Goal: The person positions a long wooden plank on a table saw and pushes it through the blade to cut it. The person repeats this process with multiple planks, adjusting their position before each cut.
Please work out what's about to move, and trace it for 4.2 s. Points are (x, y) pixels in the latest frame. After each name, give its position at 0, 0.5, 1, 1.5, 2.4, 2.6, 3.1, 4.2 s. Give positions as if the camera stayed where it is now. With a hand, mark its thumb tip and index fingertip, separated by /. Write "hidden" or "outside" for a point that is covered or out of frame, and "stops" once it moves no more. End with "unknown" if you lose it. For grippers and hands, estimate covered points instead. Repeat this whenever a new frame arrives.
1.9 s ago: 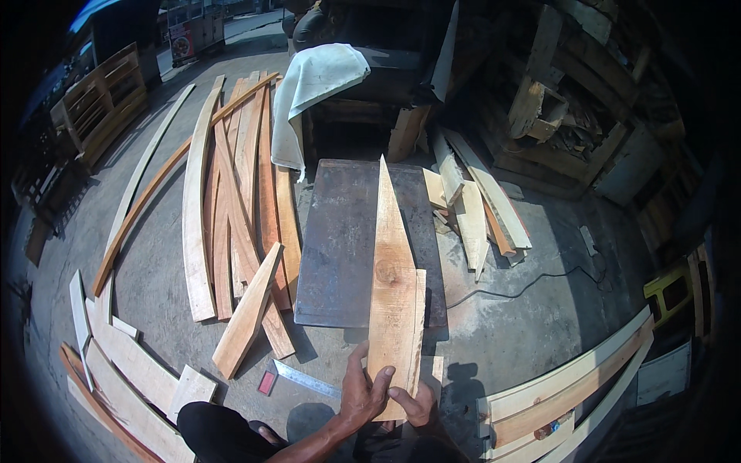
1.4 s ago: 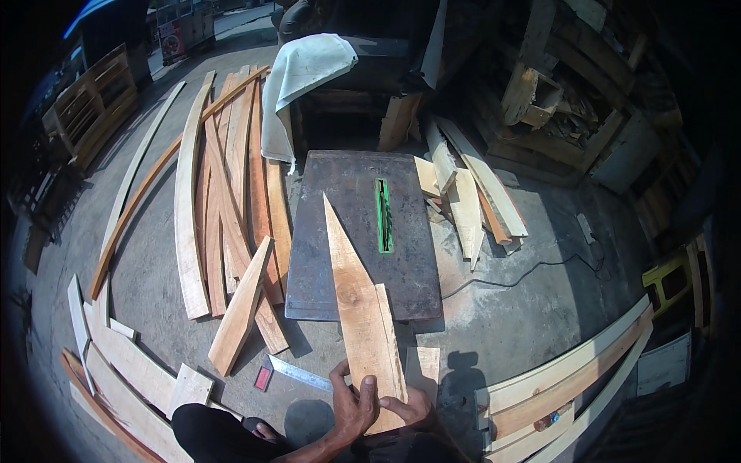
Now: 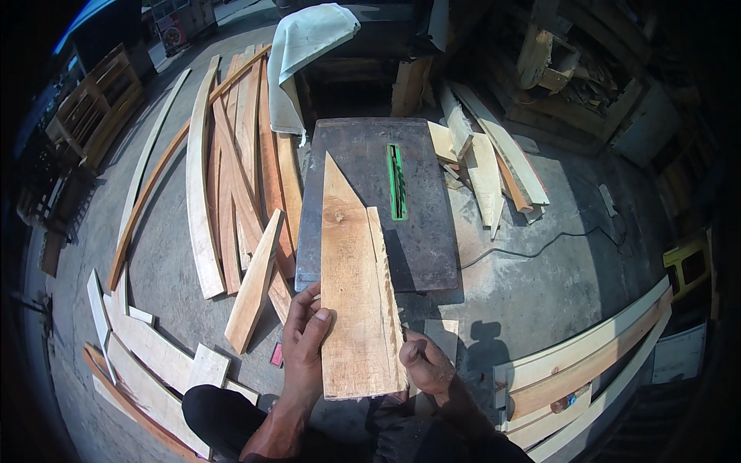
pointed wooden plank with a knot: (354, 272) (356, 270) (358, 270) (371, 269) (384, 251) (384, 250) (384, 242) (385, 233)
left hand: (328, 312)/(322, 289) (331, 312)/(324, 290) (337, 312)/(326, 289) (365, 317)/(349, 294) (373, 299)/(357, 277) (373, 296)/(357, 274) (375, 298)/(362, 272) (384, 275)/(368, 246)
right hand: (404, 344)/(374, 329) (404, 340)/(376, 328) (395, 341)/(374, 332) (394, 344)/(388, 331) (404, 322)/(400, 308) (406, 318)/(401, 306) (407, 308)/(412, 290) (404, 298)/(410, 278)

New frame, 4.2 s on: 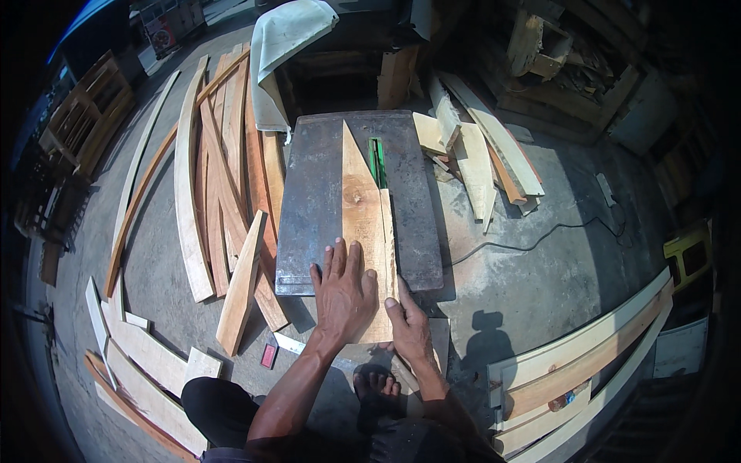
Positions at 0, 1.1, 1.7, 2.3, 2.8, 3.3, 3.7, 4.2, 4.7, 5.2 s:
pointed wooden plank with a knot: (367, 231) (369, 225) (368, 222) (368, 219) (368, 217) (367, 215) (365, 212) (367, 212) (367, 208) (367, 206)
right hand: (389, 299)/(396, 277) (390, 295)/(397, 276) (390, 290)/(397, 267) (390, 285)/(395, 263) (389, 283)/(395, 260) (398, 284)/(401, 269) (393, 283)/(399, 264) (395, 280)/(399, 261) stops

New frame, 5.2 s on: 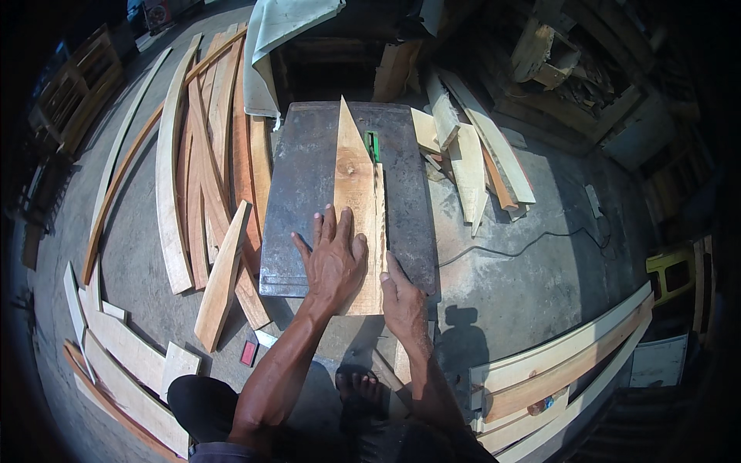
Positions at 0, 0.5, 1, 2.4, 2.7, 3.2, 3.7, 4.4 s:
pointed wooden plank with a knot: (359, 203) (358, 200) (357, 198) (356, 192) (355, 191) stops
right hand: (385, 277)/(389, 259) (383, 273)/(387, 255) (381, 269)/(386, 251) (381, 261)/(387, 239) stops

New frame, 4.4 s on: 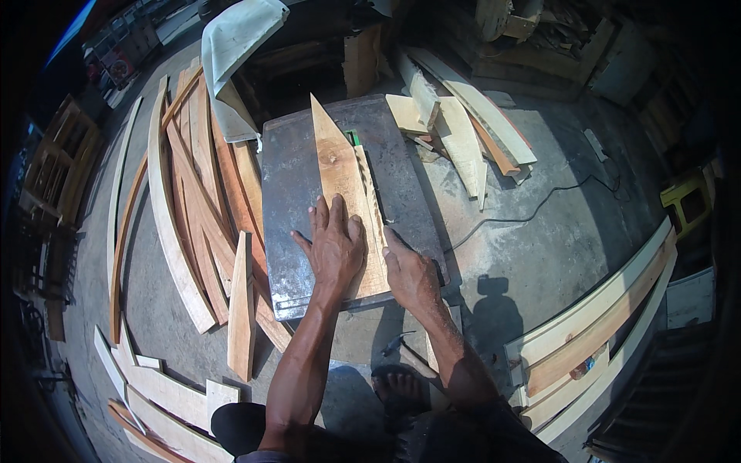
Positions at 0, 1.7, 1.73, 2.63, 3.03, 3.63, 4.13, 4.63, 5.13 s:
right hand: (389, 255)/(391, 230) (385, 255)/(386, 232) (385, 254)/(387, 231) (393, 287)/(397, 260) (393, 285)/(397, 261) (391, 286)/(395, 261) stops

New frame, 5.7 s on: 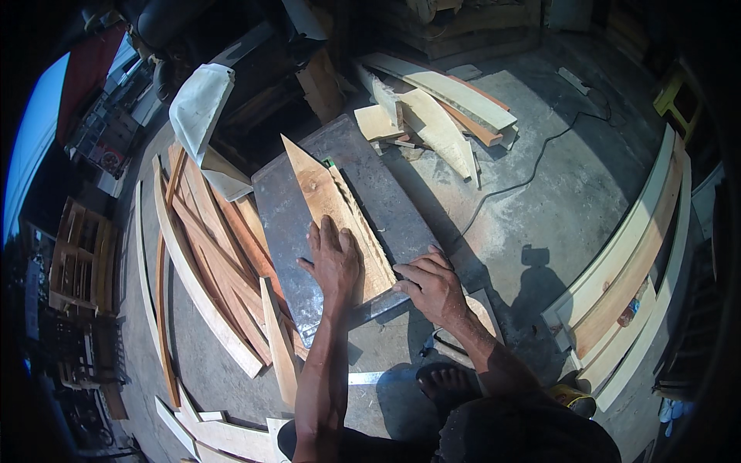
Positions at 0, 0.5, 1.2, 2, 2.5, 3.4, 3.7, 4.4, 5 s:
pointed wooden plank with a knot: (332, 212) (333, 210) (363, 271) (385, 316) (395, 250) (433, 346) (431, 299) (400, 285) (401, 284)
right hand: (399, 286)/(399, 267) (402, 283)/(401, 266) (418, 312)/(425, 288) (448, 357)/(443, 337) (458, 281)/(448, 261) (525, 302)/(505, 293) (467, 268)/(450, 242) (420, 371)/(417, 337) (422, 368)/(418, 334)

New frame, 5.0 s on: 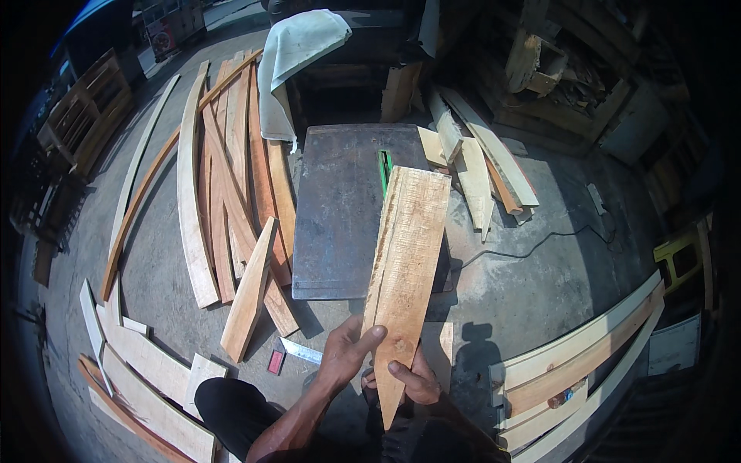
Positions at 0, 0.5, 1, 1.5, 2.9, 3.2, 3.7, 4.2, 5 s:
pointed wooden plank with a knot: (405, 281) (437, 289) (417, 311) (417, 307) (415, 299) (414, 299) (414, 297) (414, 296) (414, 291)
left hand: (382, 328)/(378, 319) (385, 307)/(380, 290) (404, 326)/(391, 285) (402, 321)/(389, 281) (403, 315)/(390, 275) unknown
right hand: (393, 360)/(395, 331) (445, 346)/(460, 310) (426, 366)/(437, 337) (427, 361)/(436, 333) (426, 354)/(435, 326) (426, 353)/(436, 324) (426, 351)/(438, 320) (425, 349)/(438, 320) (426, 344)/(437, 316)

